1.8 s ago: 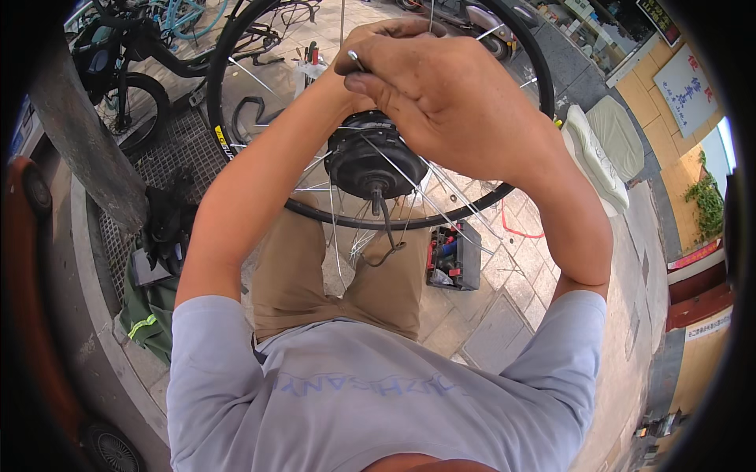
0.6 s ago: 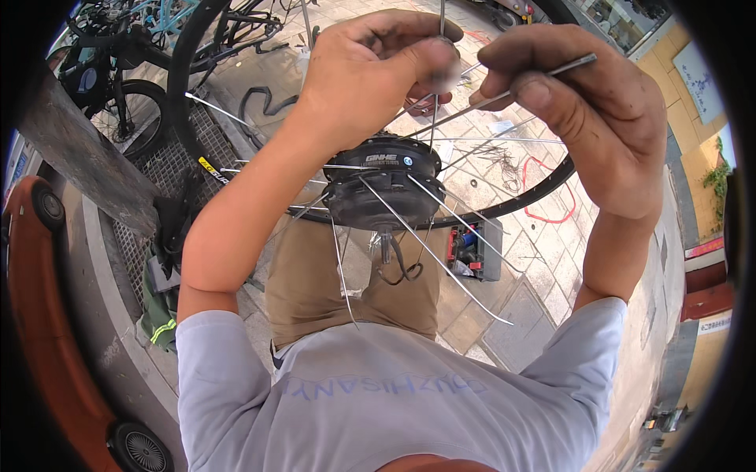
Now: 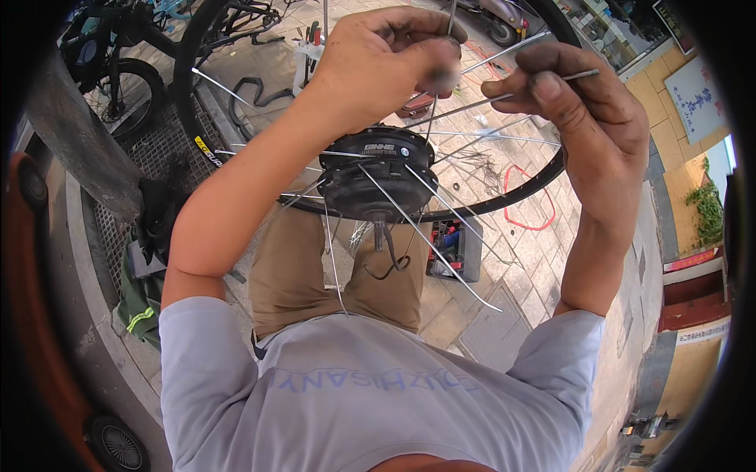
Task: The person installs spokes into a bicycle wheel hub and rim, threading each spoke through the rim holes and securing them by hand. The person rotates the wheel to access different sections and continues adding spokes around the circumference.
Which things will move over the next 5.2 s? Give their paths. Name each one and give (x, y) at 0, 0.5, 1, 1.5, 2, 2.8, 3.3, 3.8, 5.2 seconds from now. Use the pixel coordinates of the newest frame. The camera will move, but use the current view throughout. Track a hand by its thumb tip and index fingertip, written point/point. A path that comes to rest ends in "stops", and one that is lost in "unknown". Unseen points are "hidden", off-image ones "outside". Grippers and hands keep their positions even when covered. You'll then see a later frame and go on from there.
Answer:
silver wheel spoke: (496, 98) (434, 88) (421, 81) (463, 62) (425, 40) (403, 40) (382, 13) (390, 28) (360, 61)
left hand: (458, 56)/(455, 38) (465, 68)/(470, 58) (458, 45)/(460, 47) (463, 58)/(461, 43) (439, 54)/(455, 55) (397, 84)/(400, 80) outside outside (334, 30)/(337, 30)
right hand: (552, 90)/(532, 68) (512, 43)/(488, 30) outside/(475, 2) (498, 1)/outside outside (385, 8)/outside (382, 19)/(400, 20) (412, 40)/(410, 34) (402, 94)/(405, 87)

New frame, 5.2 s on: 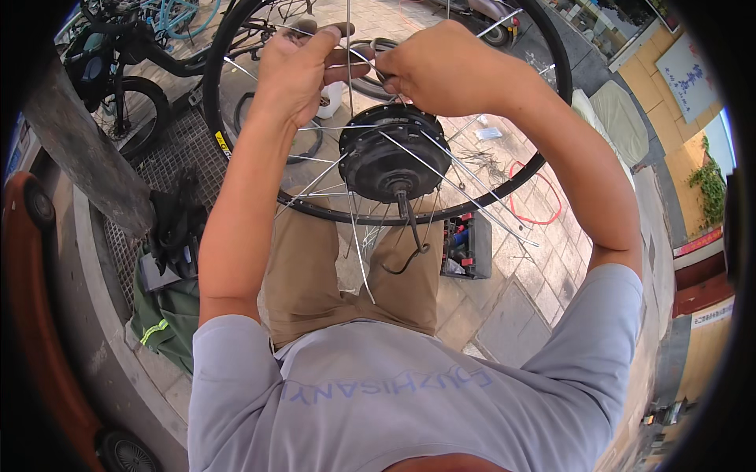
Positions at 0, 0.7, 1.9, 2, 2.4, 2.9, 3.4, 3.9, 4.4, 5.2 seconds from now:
silver wheel spoke: (363, 59) (333, 56) (331, 59) (323, 56) (334, 51) (331, 60) (333, 59) (341, 60) (342, 57) (356, 59)
left hand: (337, 33)/(340, 34) (345, 52)/(308, 34) (275, 11)/(323, 41) (288, 20)/(323, 40) (318, 31)/(326, 32) (310, 36)/(312, 39) (315, 33)/(320, 35) (314, 25)/(327, 23) (316, 27)/(331, 25) (340, 8)/(363, 18)
right hand: (403, 86)/(405, 81) (402, 95)/(399, 95) (385, 94)/(385, 95) (381, 91)/(385, 94) (386, 88)/(388, 93) (382, 89)/(383, 83) outside/(497, 2) outside/(508, 25) outside/(509, 26) outside/(500, 15)

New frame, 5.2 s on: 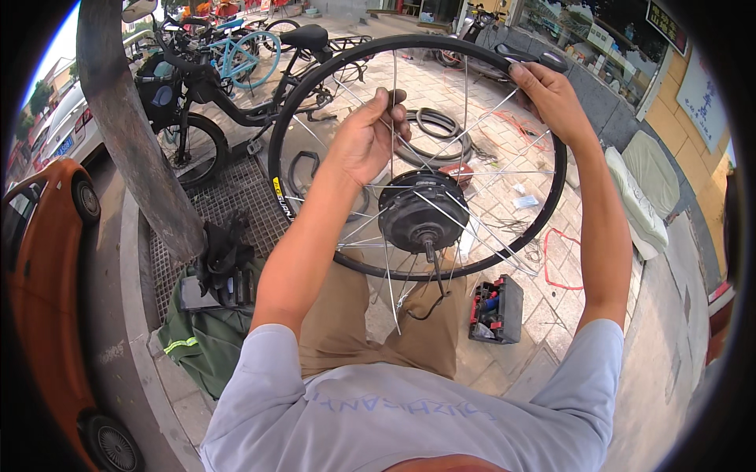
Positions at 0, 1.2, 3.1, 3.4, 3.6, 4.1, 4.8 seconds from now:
black bicycle wheel with hub motor: (421, 183) (430, 183) hidden hidden (370, 181) (440, 173) (427, 168)
silver wheel spoke: (393, 132) (386, 122) hidden hidden hidden (428, 113) (439, 105)
thin metal spoke used as a nipple tool: hidden hidden (467, 350) (443, 347) (443, 350) (477, 318) outside
left hand: (380, 89)/(399, 97) (358, 78)/(377, 81) unknown
right hand: (512, 68)/(511, 85) (512, 72)/(518, 84) (479, 299)/(476, 304) (442, 357)/(444, 360) (439, 361)/(439, 362) (469, 333)/(468, 329) outside

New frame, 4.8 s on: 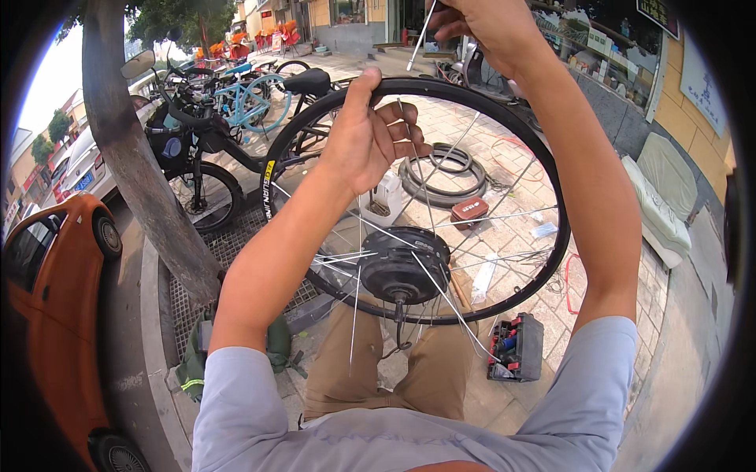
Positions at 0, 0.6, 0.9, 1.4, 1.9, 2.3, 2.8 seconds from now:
thin metal spoke used as a nipple tool: (422, 35) (368, 45) (381, 43) (386, 46) (375, 50) stops
left hand: (373, 70)/(411, 97) (365, 77)/(404, 96) (400, 112)/(409, 104) (408, 113)/(409, 103) (405, 112)/(409, 106) (395, 99)/(403, 104) (401, 97)/(410, 100)
right hand: outside (374, 14)/(373, 24) (387, 16)/(386, 28) (388, 13)/(384, 21) (373, 20)/(365, 28) (368, 27)/(376, 40) (376, 35)/(380, 48)

